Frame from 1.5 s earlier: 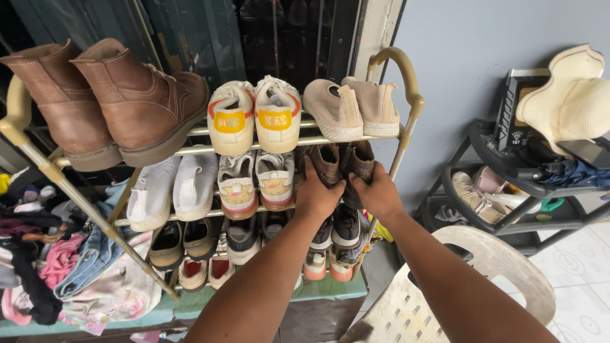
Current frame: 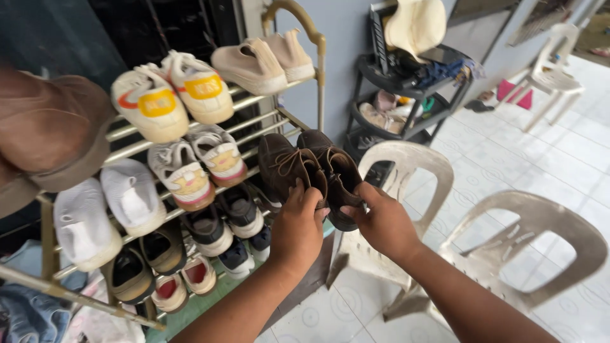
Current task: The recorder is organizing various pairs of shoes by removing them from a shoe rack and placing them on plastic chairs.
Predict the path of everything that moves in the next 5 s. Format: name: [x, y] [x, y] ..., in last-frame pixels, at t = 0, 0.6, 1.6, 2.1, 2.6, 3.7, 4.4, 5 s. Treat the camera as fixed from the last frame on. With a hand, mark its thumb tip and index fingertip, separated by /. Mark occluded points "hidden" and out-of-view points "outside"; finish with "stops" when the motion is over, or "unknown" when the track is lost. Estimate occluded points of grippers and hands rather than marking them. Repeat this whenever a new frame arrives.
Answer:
dark brown leather shoe: [289, 170] [373, 206] [369, 231] [360, 229] [364, 232] [360, 243] stops
dark brown leather shoe: [332, 173] [410, 218] [394, 237] [383, 234] [385, 237] [382, 242] stops
left hand: [326, 209]/[317, 199] [396, 231]/[389, 223] [382, 236]/[383, 236] [374, 240]/[373, 237] [383, 244]/[381, 239] [299, 182]/[313, 173] [160, 282]/[182, 255] [98, 318]/[129, 278]
right hand: [344, 208]/[356, 197] [417, 247]/[432, 238] [406, 240]/[408, 241] [395, 239]/[396, 239] [399, 245]/[399, 241] [444, 179]/[428, 172] [314, 192]/[297, 188] [273, 206]/[255, 200]

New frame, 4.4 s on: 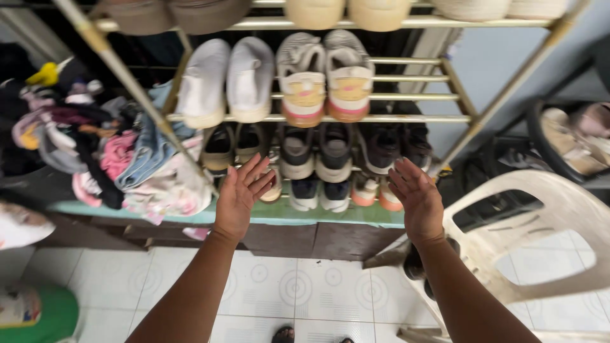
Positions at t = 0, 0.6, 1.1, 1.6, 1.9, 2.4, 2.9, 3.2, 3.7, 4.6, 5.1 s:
brown ankle boot: [138, 13] [138, 13] [138, 13] outside outside outside outside outside outside outside outside
brown ankle boot: [210, 13] [210, 13] [210, 13] outside outside outside outside outside outside outside outside
left hand: [228, 168]/[259, 156] [168, 166]/[208, 148] [110, 9]/outside outside outside outside outside outside outside outside outside
right hand: [425, 178]/[406, 161] [369, 165]/[354, 147] [241, 28]/outside outside outside outside outside outside outside outside outside

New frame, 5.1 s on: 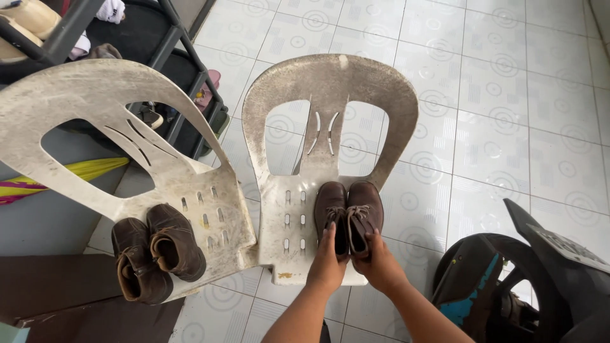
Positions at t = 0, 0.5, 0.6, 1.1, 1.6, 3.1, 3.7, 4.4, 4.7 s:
white and orange Nike sneaker: hidden hidden hidden hidden hidden hidden hidden [190, 233] [199, 218]
left hand: [348, 257]/[331, 222] [291, 210]/[281, 188] [259, 204]/[259, 181] outside/[30, 256] unknown
right hand: [355, 261]/[375, 228] [394, 230]/[399, 196] [411, 225]/[413, 190] [437, 261]/[430, 199] outside unknown

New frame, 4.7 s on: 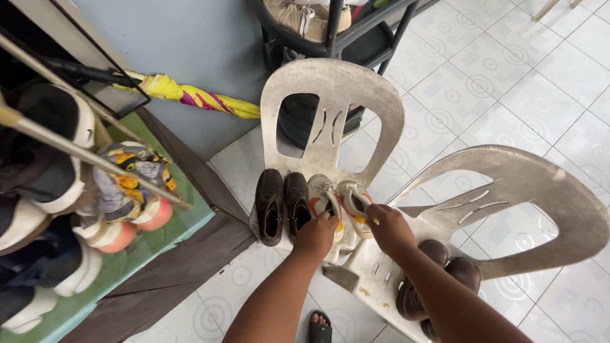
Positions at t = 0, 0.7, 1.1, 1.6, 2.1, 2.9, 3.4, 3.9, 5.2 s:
beige slip-on shoe: outside outside outside outside outside outside hidden [99, 75] [424, 262]
left hand: [329, 227]/[332, 226] [315, 211]/[310, 190] [262, 190]/[253, 166] [159, 226]/[166, 185] outside unknown
right hand: [367, 221]/[367, 213] [373, 204]/[372, 195] [396, 194]/[397, 175] [383, 223]/[387, 189] outside unknown

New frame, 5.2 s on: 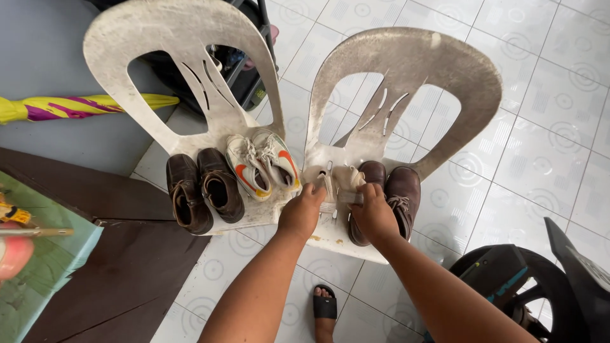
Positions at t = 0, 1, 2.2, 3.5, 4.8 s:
beige slip-on shoe: [349, 183] [339, 191] stops
knit sneaker with pink heel: hidden hidden outside outside [207, 150]
knit sneaker with pink heel: outside outside outside outside [223, 125]
left hand: [314, 205]/[319, 197] outside/[54, 186] unknown
right hand: [350, 205]/[361, 189] [444, 193]/[425, 147] unknown

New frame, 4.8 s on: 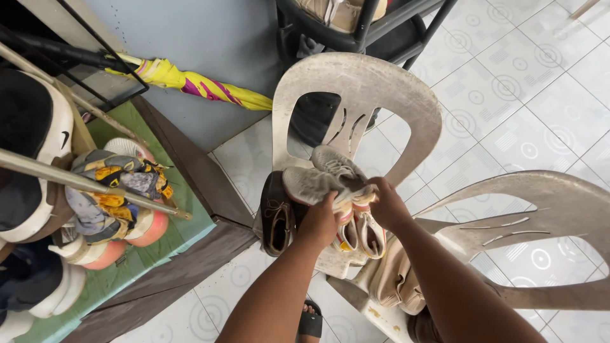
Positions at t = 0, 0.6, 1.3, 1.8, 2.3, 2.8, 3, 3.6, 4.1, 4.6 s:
white slip-on shoe: outside outside outside outside outside outside outside [97, 323] [476, 277] [477, 276]
white slip-on shoe: outside outside outside outside outside outside outside [167, 271] [568, 314] [529, 317]
left hand: [340, 214]/[335, 192] [261, 176]/[267, 166] outside/[22, 189] unknown
right hand: [372, 204]/[369, 182] [411, 200]/[405, 181] [401, 202]/[385, 163] outside unknown

